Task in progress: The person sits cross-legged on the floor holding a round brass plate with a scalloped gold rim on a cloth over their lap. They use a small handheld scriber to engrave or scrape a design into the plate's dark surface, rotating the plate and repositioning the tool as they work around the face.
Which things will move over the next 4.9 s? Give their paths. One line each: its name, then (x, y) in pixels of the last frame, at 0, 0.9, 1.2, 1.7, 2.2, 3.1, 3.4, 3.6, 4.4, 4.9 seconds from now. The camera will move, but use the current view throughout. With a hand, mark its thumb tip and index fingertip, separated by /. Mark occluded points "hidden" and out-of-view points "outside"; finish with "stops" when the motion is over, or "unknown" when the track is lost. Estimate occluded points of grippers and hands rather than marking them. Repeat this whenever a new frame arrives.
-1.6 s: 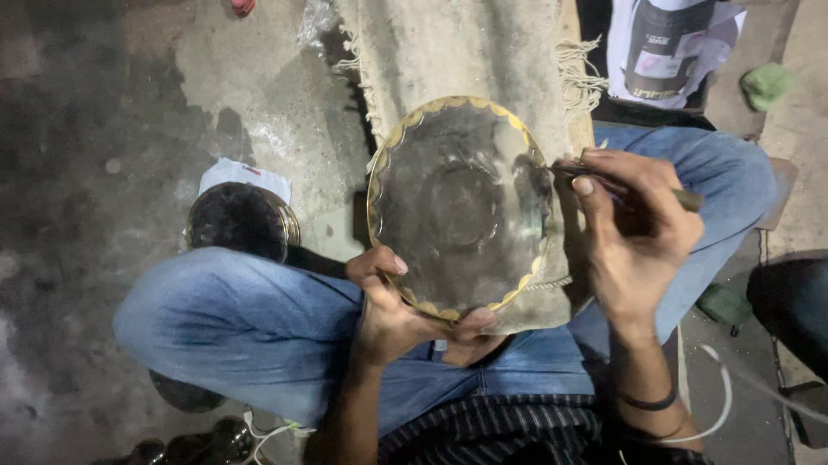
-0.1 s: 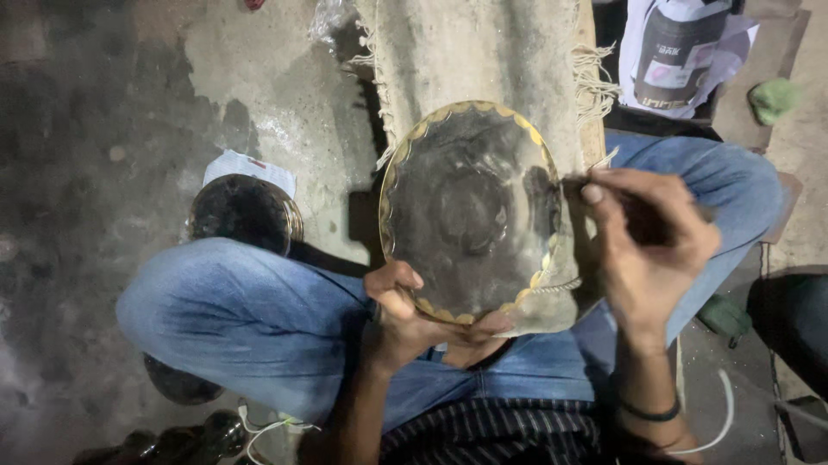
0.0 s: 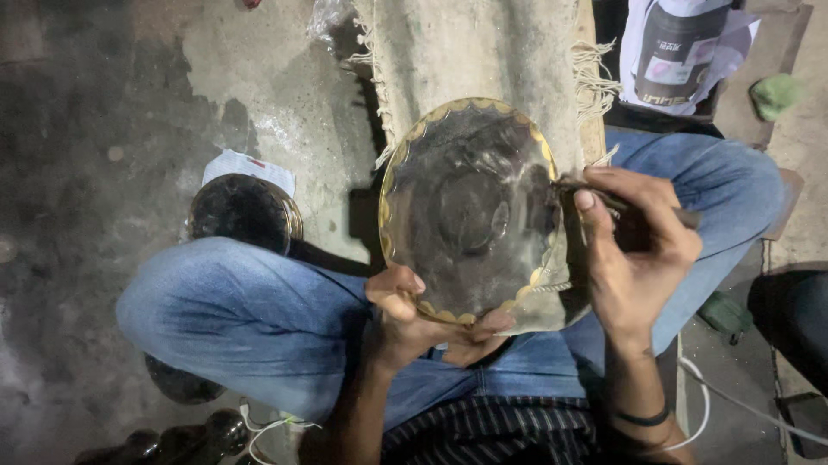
round metal plate with scalloped gold rim: (470, 212) (473, 211) (451, 200) (469, 210) (473, 209) (472, 209) (472, 207) (471, 206) (474, 227) (480, 226)
dark handheld scriber: (629, 203) (634, 194) (625, 215) (628, 207) (629, 205) (626, 227) (624, 226) (624, 226) (634, 206) (633, 192)
left hand: (496, 335)/(415, 280) (498, 331)/(437, 283) (481, 311)/(450, 279) (507, 320)/(478, 290) (504, 316)/(510, 302) (489, 310)/(509, 296) (497, 313)/(510, 297) (498, 310)/(507, 297) (458, 322)/(399, 227) (498, 341)/(406, 260)
right hand: (587, 192)/(597, 181) (581, 205)/(585, 189) (583, 199)/(589, 195) (580, 195)/(586, 191) (581, 197)/(583, 188) (585, 214)/(593, 210) (580, 215)/(585, 213) (578, 221)/(581, 218) (585, 200)/(591, 196) (584, 183)/(592, 180)

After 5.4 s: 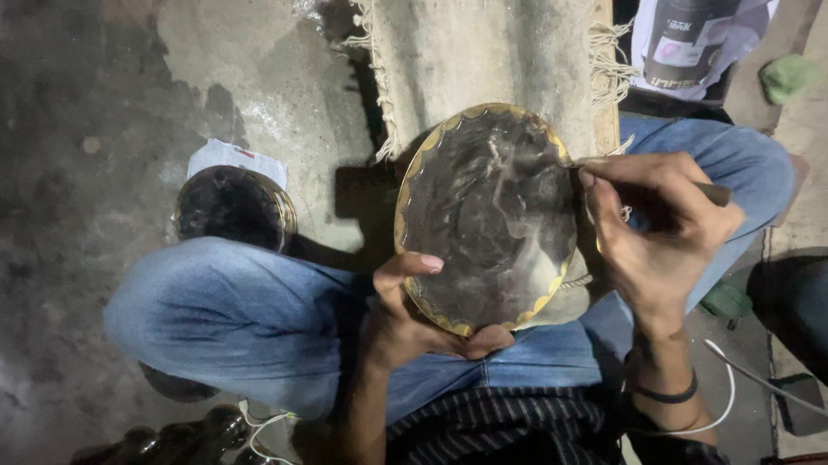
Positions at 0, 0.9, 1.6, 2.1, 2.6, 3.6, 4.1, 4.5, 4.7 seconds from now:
round metal plate with scalloped gold rim: (486, 220) (472, 215) (478, 213) (477, 212) (466, 206) stops
dark handheld scriber: (648, 180) (647, 194) (643, 193) (650, 183) (638, 203) (647, 194) (632, 217) (636, 219) (641, 214)
left hand: (503, 349)/(423, 261) (482, 337)/(403, 269) (501, 342)/(418, 272) (500, 336)/(414, 277) (481, 318)/(446, 290) (492, 317)/(427, 281) (492, 322)/(425, 284) (497, 323)/(427, 282) (485, 320)/(417, 282)
right hand: (590, 168)/(597, 164) (596, 186)/(611, 177) (590, 183)/(601, 182) (592, 199)/(599, 184) (591, 196)/(601, 193) (592, 204)/(597, 194) (585, 199)/(591, 196) (588, 209)/(594, 204) (586, 215)/(588, 205)

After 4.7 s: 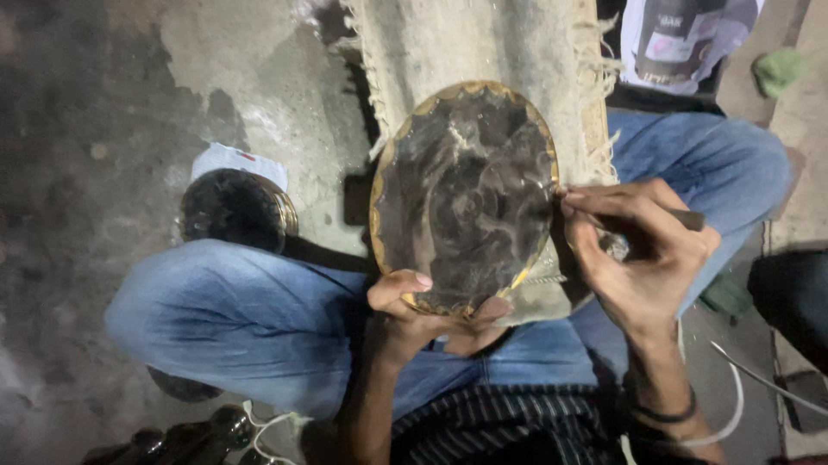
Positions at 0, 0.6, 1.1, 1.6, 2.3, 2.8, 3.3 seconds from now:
round metal plate with scalloped gold rim: (464, 199) (464, 224) (469, 215) stops
dark handheld scriber: (631, 207) (628, 188) (628, 180) (630, 177) (637, 174) (630, 196) (634, 194)
left hand: (484, 317)/(415, 280) (440, 315)/(368, 209) (488, 334)/(402, 259) (495, 341)/(412, 266) (485, 334)/(402, 274) (483, 334)/(399, 277) (501, 333)/(413, 271)
right hand: (578, 209)/(580, 199) (579, 189)/(587, 178) (577, 178)/(586, 172) (581, 177)/(580, 168) (582, 181)/(589, 169) (582, 186)/(590, 179) (581, 195)/(583, 191)

